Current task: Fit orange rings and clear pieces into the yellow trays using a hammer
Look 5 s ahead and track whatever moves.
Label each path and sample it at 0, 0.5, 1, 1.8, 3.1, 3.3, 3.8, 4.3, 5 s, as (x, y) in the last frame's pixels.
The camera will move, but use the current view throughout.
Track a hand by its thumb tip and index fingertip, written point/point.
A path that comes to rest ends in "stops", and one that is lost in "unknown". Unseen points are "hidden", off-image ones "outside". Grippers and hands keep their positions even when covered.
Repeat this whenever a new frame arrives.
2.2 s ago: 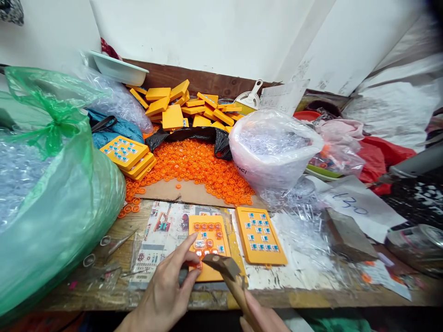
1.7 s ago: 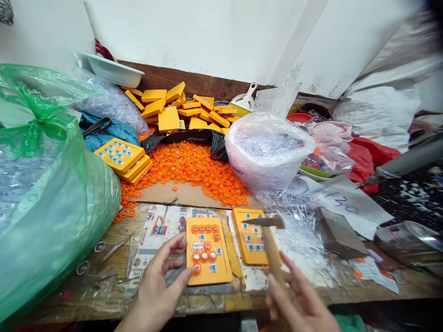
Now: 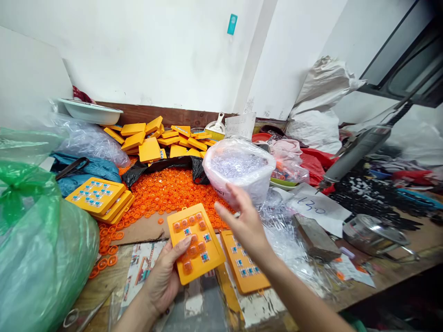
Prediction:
wooden-handled hammer: (257, 241) (261, 248) stops
yellow tray: (195, 242) (189, 251) (186, 248) (189, 251) (191, 259) (188, 254) stops
left hand: (194, 238)/(192, 226) (187, 244)/(186, 227) (176, 231)/(185, 227) (192, 248)/(186, 229) (201, 254)/(196, 245) (198, 249)/(192, 238) (195, 245)/(190, 236) (176, 233)/(188, 229) (187, 245)/(179, 230)
right hand: (216, 202)/(224, 182) (231, 161)/(234, 158) (195, 221)/(191, 214) (203, 258)/(207, 245) (213, 249)/(215, 230) (272, 209)/(271, 202) (272, 204)/(272, 202) (191, 243)/(187, 241) (186, 242)/(205, 224)

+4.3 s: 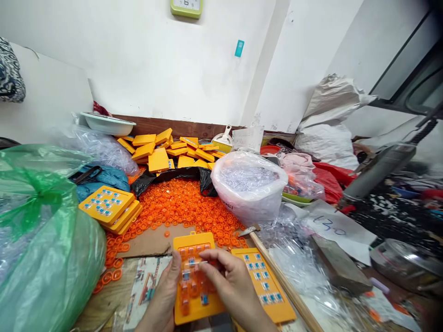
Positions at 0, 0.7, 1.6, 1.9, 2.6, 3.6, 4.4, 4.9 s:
yellow tray: (197, 277) (196, 277) (201, 268) (198, 264) (200, 260) (197, 258) (145, 329) (128, 325)
clear plastic cover: hidden hidden hidden hidden (293, 233) (197, 258) (146, 327) (129, 323)
left hand: (184, 248)/(196, 245) (196, 263)/(185, 245) (197, 259)/(193, 249) (195, 260)/(188, 251) (202, 277)/(188, 250) (207, 280)/(195, 252) outside/(159, 298) unknown
right hand: (200, 261)/(195, 259) (195, 260)/(214, 241) (287, 237)/(288, 232) (284, 246)/(285, 242) (287, 227)/(289, 226) (212, 278)/(226, 260) (250, 311)/(266, 276) (261, 297)/(271, 276)

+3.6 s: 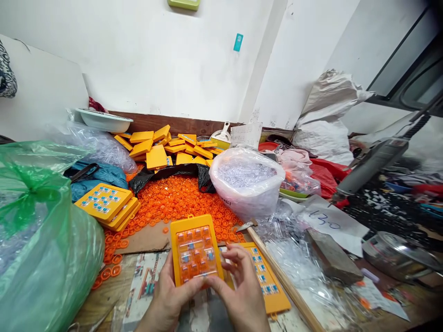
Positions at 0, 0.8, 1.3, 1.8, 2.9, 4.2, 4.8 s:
wooden-handled hammer: (279, 270) (279, 270) (279, 270) (279, 270) (291, 292) (243, 275) (249, 250)
yellow tray: (196, 253) (145, 322) (128, 318) (113, 315) stops
yellow tray: (262, 277) (255, 280) (262, 278) (226, 326) (202, 306) stops
clear plastic cover: (196, 254) (146, 320) (129, 316) (114, 313) stops
left hand: (205, 273)/(194, 248) outside/(158, 293) unknown
right hand: (210, 272)/(224, 255) (247, 303)/(263, 270) (258, 290)/(268, 270) (244, 289)/(220, 264) (276, 292)/(280, 279) (245, 279)/(236, 255) (238, 259)/(234, 249)

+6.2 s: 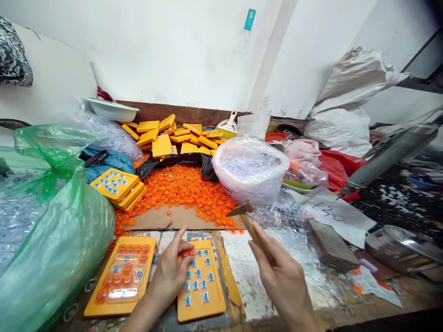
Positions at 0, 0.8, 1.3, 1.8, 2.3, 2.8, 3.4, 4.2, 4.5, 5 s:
wooden-handled hammer: (258, 240) (239, 231) (238, 236) (232, 247) (225, 261) (248, 228) (226, 262) (261, 268) (262, 267) (253, 264)
left hand: (189, 252)/(186, 227) (183, 255)/(185, 234) (211, 265)/(213, 251) (196, 249)/(195, 227) (197, 252)/(196, 225) (196, 251)/(195, 227) (204, 259)/(206, 235) (233, 237)/(231, 238) (228, 232)/(226, 229) (200, 233)/(206, 225)
right hand: (252, 247)/(248, 224) (231, 228)/(231, 219) (224, 239)/(226, 225) unknown

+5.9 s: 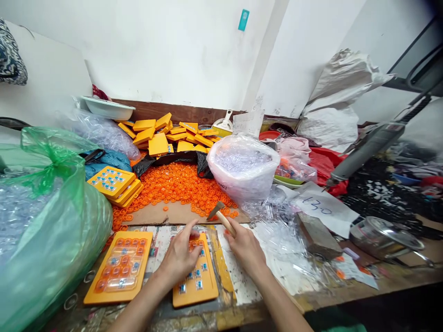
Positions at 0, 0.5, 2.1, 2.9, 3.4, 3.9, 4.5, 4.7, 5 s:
wooden-handled hammer: (229, 228) (223, 252) (242, 262) (215, 273) (229, 268) (240, 264) (227, 274) (220, 283) (219, 281)
left hand: (197, 244)/(198, 221) (202, 255)/(202, 234) (176, 211)/(180, 214) (191, 264)/(196, 229) (198, 211)/(198, 209) (199, 212)/(197, 209) (182, 268)/(188, 251) (180, 275)/(185, 253) (180, 270)/(182, 248)
right hand: (230, 232)/(226, 218) (206, 244)/(208, 235) (240, 263)/(239, 249) (228, 291)/(216, 263) unknown

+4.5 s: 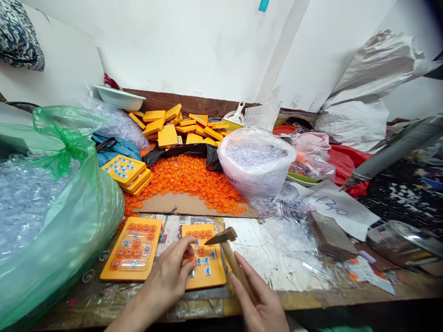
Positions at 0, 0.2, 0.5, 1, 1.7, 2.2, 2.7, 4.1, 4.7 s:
wooden-handled hammer: (235, 266) (230, 272) (226, 271) (247, 256) (238, 269) (244, 270) (250, 259) (251, 265) (253, 260)
left hand: (191, 256)/(196, 240) (188, 262)/(193, 242) (188, 257)/(191, 237) (218, 209)/(216, 205) (196, 264)/(200, 249) (197, 257)/(197, 236) (214, 207)/(211, 204) (206, 224)/(211, 220) (205, 229)/(209, 220)
right hand: (234, 276)/(234, 255) (231, 285)/(225, 262) (232, 282)/(225, 260) (243, 261)/(245, 247) (239, 283)/(238, 261) (243, 280)/(240, 259) (246, 265)/(249, 252) (248, 275)/(248, 258) (251, 268)/(252, 253)

